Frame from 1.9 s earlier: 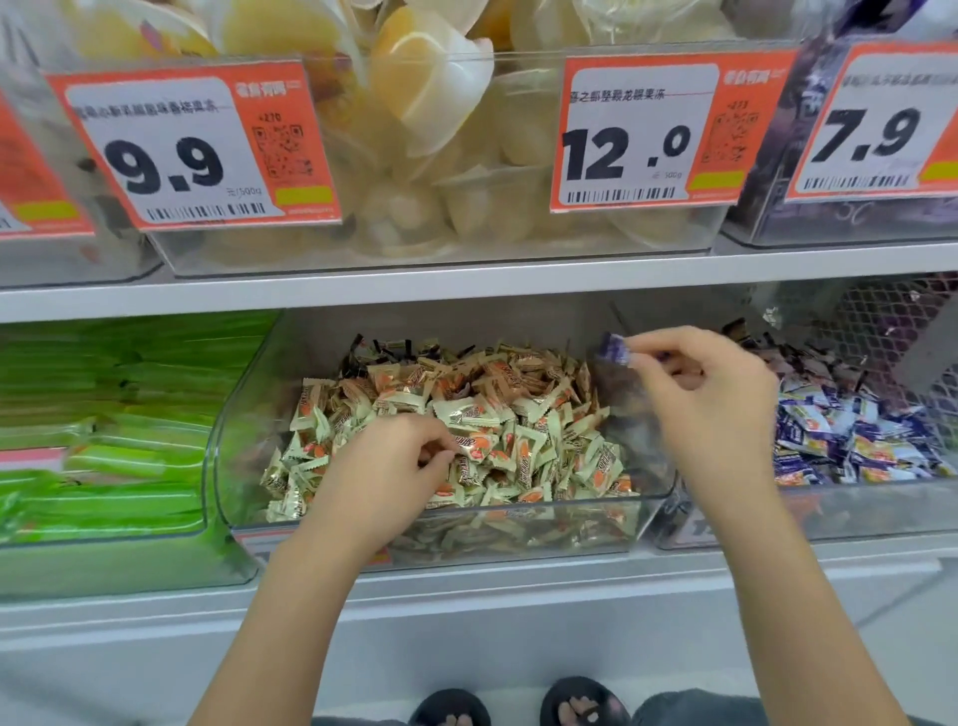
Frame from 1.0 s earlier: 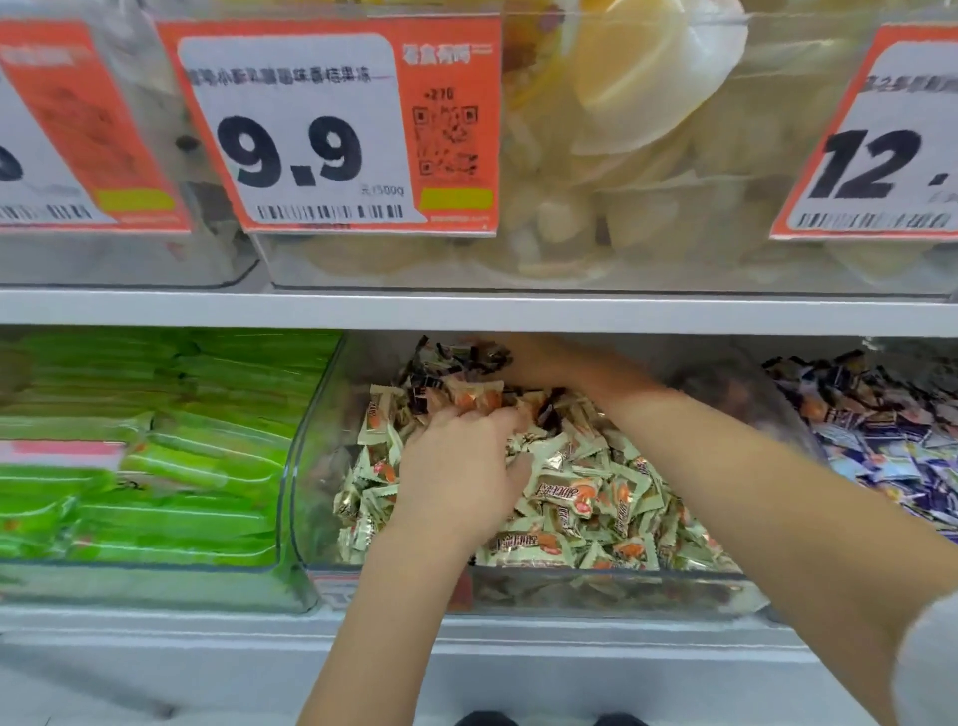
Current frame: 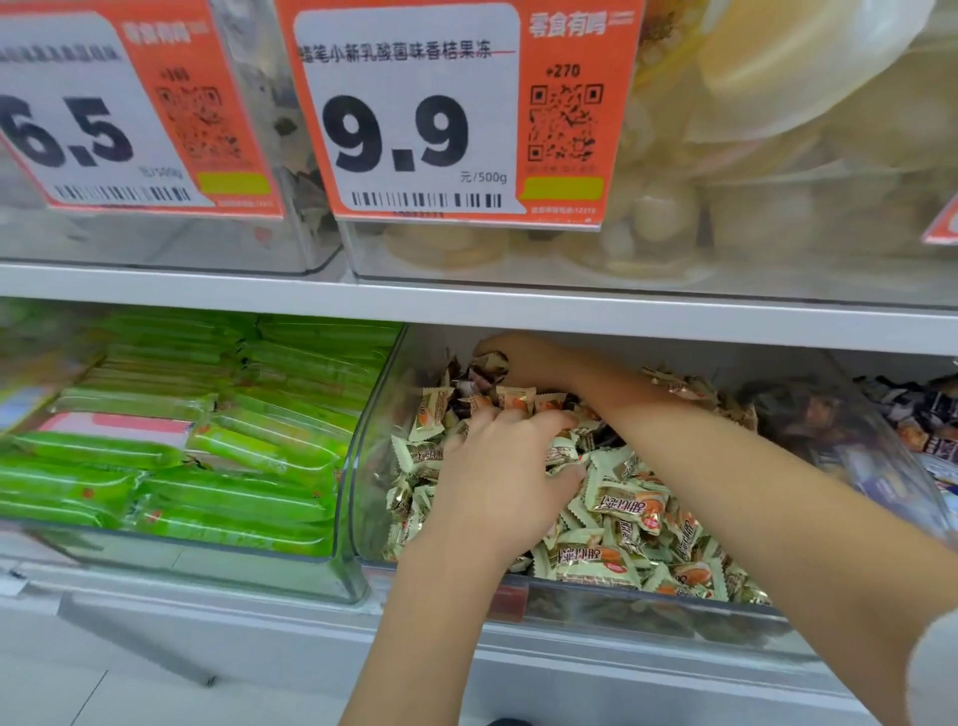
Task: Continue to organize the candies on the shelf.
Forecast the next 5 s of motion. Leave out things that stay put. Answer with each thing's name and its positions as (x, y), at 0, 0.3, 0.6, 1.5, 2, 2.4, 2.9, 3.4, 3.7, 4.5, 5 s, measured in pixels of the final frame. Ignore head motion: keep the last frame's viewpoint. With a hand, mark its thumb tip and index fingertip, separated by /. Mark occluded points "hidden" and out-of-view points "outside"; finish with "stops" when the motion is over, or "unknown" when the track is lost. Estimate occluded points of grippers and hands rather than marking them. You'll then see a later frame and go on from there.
handful of purple wrapped candies: (485, 368) (547, 345) (623, 389) (741, 412) (781, 441) (704, 467) outside hidden hidden hidden hidden
purple and white wrapped candy: hidden hidden hidden (734, 442) (629, 444) (611, 436) (648, 493) (704, 474) (831, 465) hidden hidden
purple wrapped candy: hidden hidden hidden hidden (700, 566) (700, 566) (700, 566) (700, 566) (700, 566) (771, 491) hidden
left hand: (587, 455)/(576, 407) (620, 448)/(591, 416) (674, 393)/(633, 363) (716, 439)/(700, 423) (589, 425)/(593, 406) (576, 421)/(581, 383) (633, 497)/(648, 455) (742, 495)/(699, 462) (790, 523)/(766, 465) (814, 517)/(810, 489) (618, 477)/(612, 448)
right hand: (486, 382)/(473, 362) (523, 373)/(549, 381) (601, 425)/(603, 404) (707, 377)/(681, 388) (744, 389)/(737, 391) (638, 485)/(650, 478) outside (952, 441)/(933, 415) (846, 489)/(848, 466) (798, 471)/(768, 454) (851, 413)/(805, 404)

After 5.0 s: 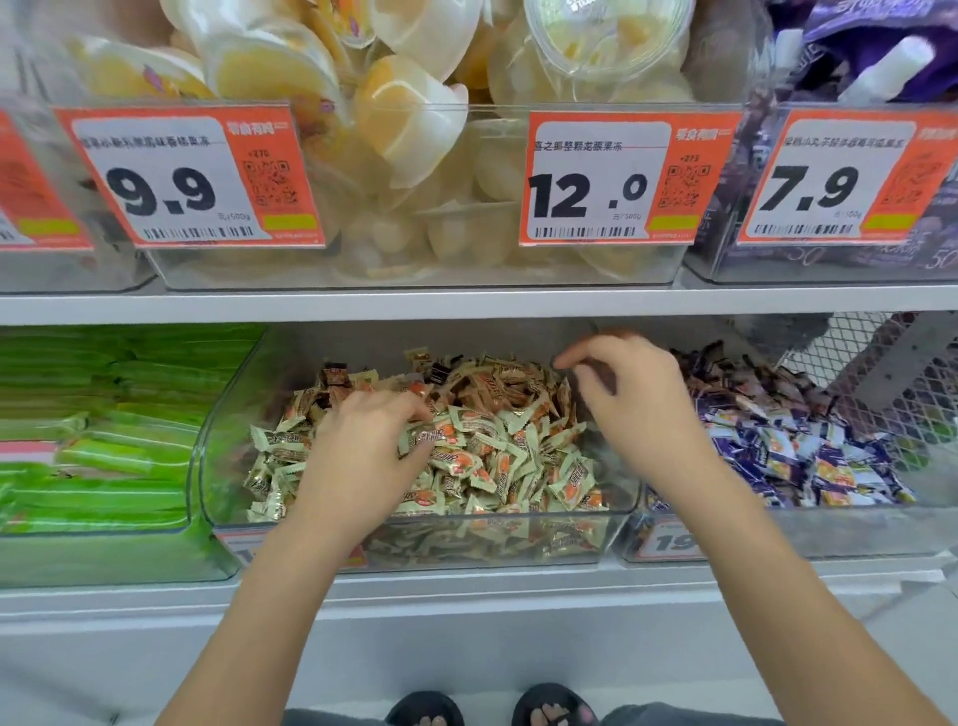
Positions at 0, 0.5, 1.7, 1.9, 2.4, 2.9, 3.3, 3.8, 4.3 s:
small bunch of purple candies: hidden hidden (487, 362) (497, 356) (555, 342) hidden hidden hidden hidden
beige wrapped candy: hidden hidden (390, 352) (371, 358) hidden hidden hidden hidden hidden
left hand: (434, 436)/(432, 415) (427, 419)/(425, 405) (389, 364)/(382, 373) (376, 376)/(364, 381) (457, 390)/(451, 361) (433, 440)/(470, 398) (403, 428)/(441, 408) (387, 427)/(415, 410) (439, 407)/(455, 387)
right hand: (585, 367)/(556, 364) (415, 388)/(442, 367) (473, 368)/(476, 352) (511, 357)/(500, 342) (542, 345)/(553, 328) (507, 361)/(494, 353) (444, 392)/(429, 369) (464, 391)/(461, 387) (505, 406)/(505, 381)

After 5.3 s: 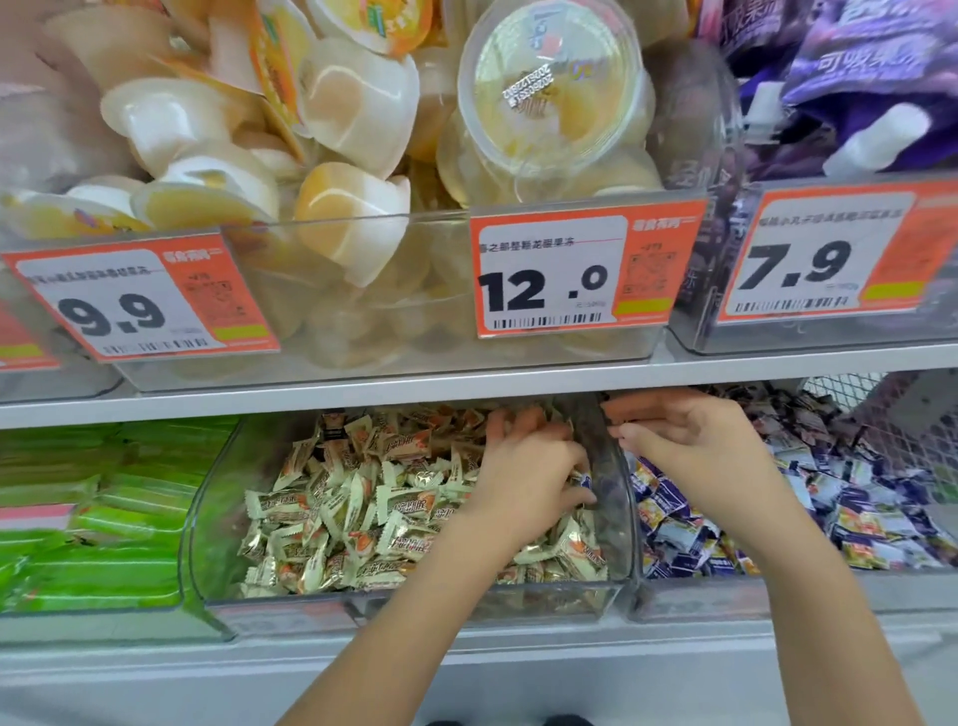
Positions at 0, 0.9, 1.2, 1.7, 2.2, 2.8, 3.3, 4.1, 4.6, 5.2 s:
purple wrapped candy: (581, 481) (628, 430) hidden hidden hidden hidden hidden hidden hidden hidden
left hand: (598, 488)/(585, 458) (551, 461)/(529, 411) (513, 572)/(553, 502) (470, 549)/(510, 487) (535, 563)/(572, 526) (482, 450)/(492, 408) (552, 565)/(554, 510) (487, 472)/(490, 435) (542, 470)/(557, 404) (488, 530)/(510, 494)
right hand: (618, 428)/(602, 411) (618, 434)/(614, 417) (632, 417)/(625, 395) (633, 427)/(615, 409) (621, 426)/(601, 408) (629, 429)/(607, 412) (624, 430)/(603, 412) (637, 429)/(612, 413) (630, 428)/(607, 412) (618, 424)/(591, 413)

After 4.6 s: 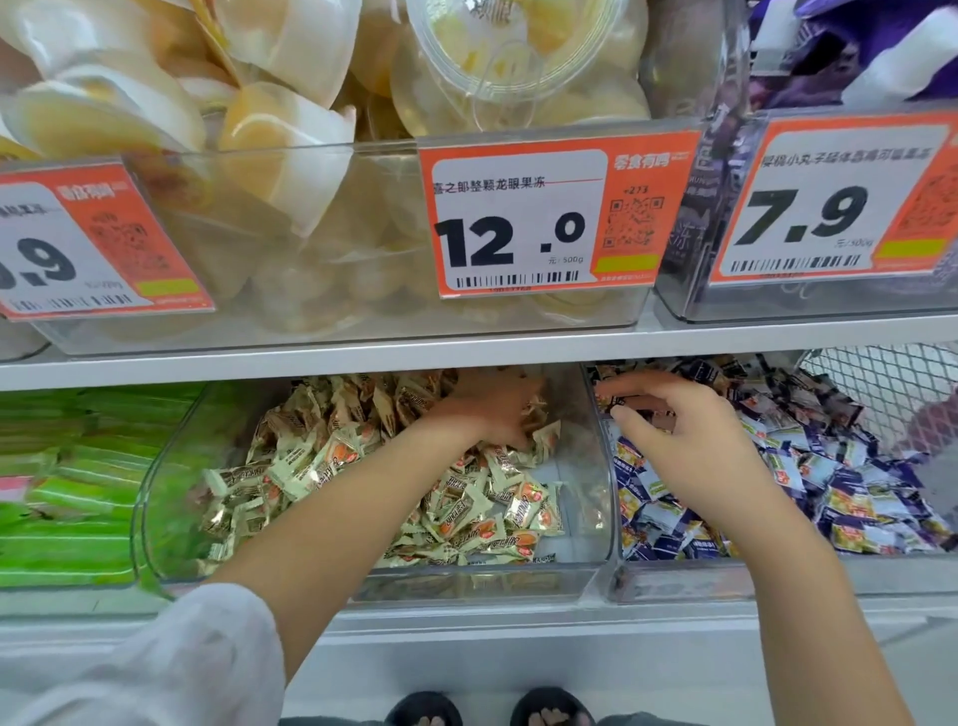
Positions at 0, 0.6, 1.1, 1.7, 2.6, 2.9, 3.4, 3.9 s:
purple and white wrapped candy: hidden hidden hidden hidden hidden (319, 480) (270, 541) (191, 503)
left hand: (526, 448)/(544, 380) (462, 509)/(488, 472) (252, 517)/(264, 487) (193, 564)/(177, 560) (186, 561)/(181, 546) (189, 560)/(181, 545) (184, 561)/(168, 547) (163, 549)/(176, 515)
right hand: (616, 405)/(591, 388) (603, 401)/(575, 388) (314, 534)/(270, 466) (213, 560)/(201, 525) (282, 542)/(265, 516) (357, 460)/(336, 458) (280, 551)/(256, 517) (177, 536)/(177, 504)

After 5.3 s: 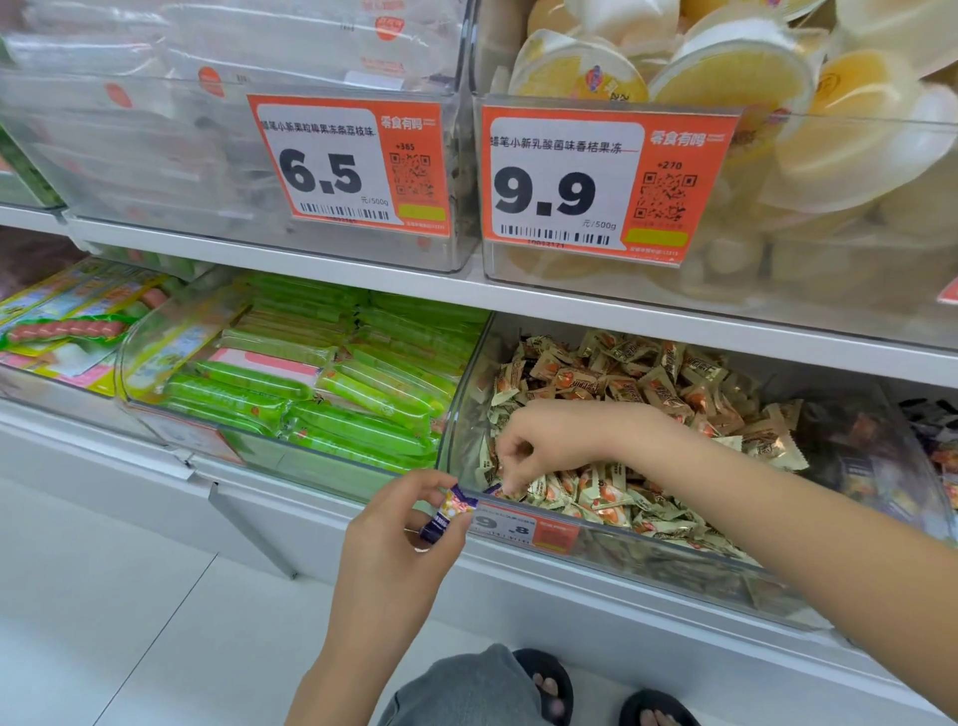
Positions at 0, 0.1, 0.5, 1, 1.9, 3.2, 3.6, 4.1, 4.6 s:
purple and white wrapped candy: (449, 512) (452, 512) (451, 513) (446, 500) (485, 452) hidden hidden hidden hidden
purple wrapped candy: (493, 488) (493, 488) (501, 489) (509, 488) (536, 404) hidden hidden hidden hidden
left hand: (466, 515)/(461, 487) (469, 515)/(465, 489) (468, 517)/(463, 486) (466, 505)/(461, 476) (509, 456)/(489, 431) (511, 467)/(519, 454) (499, 474)/(514, 461) stops
right hand: (497, 486)/(515, 481) (500, 495)/(485, 470) (501, 503)/(486, 492) (507, 511)/(506, 508) (544, 418)/(526, 383) (612, 456)/(604, 384) (678, 422)/(681, 406) (574, 409)/(564, 397) (527, 389)/(530, 356)

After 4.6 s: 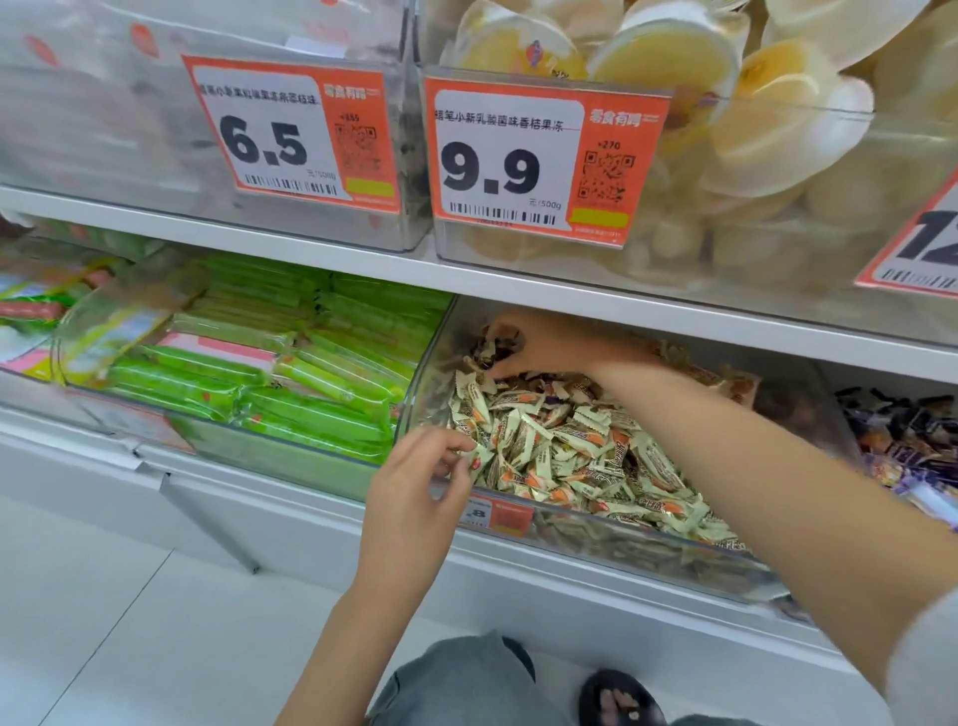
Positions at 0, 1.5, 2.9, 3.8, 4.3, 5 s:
purple wrapped candy: hidden hidden hidden hidden (526, 379) (533, 432)
purple and white wrapped candy: hidden hidden hidden hidden (543, 449) (526, 462)
left hand: (459, 462)/(474, 450) (509, 458)/(523, 450) (489, 416)/(474, 414) (490, 404)/(474, 409) (490, 396)/(480, 390) (496, 428)/(498, 402)
right hand: (489, 376)/(493, 344) (629, 398)/(619, 345) (502, 356)/(505, 326) (499, 358)/(494, 353) (533, 380)/(524, 361) (510, 478)/(507, 420)

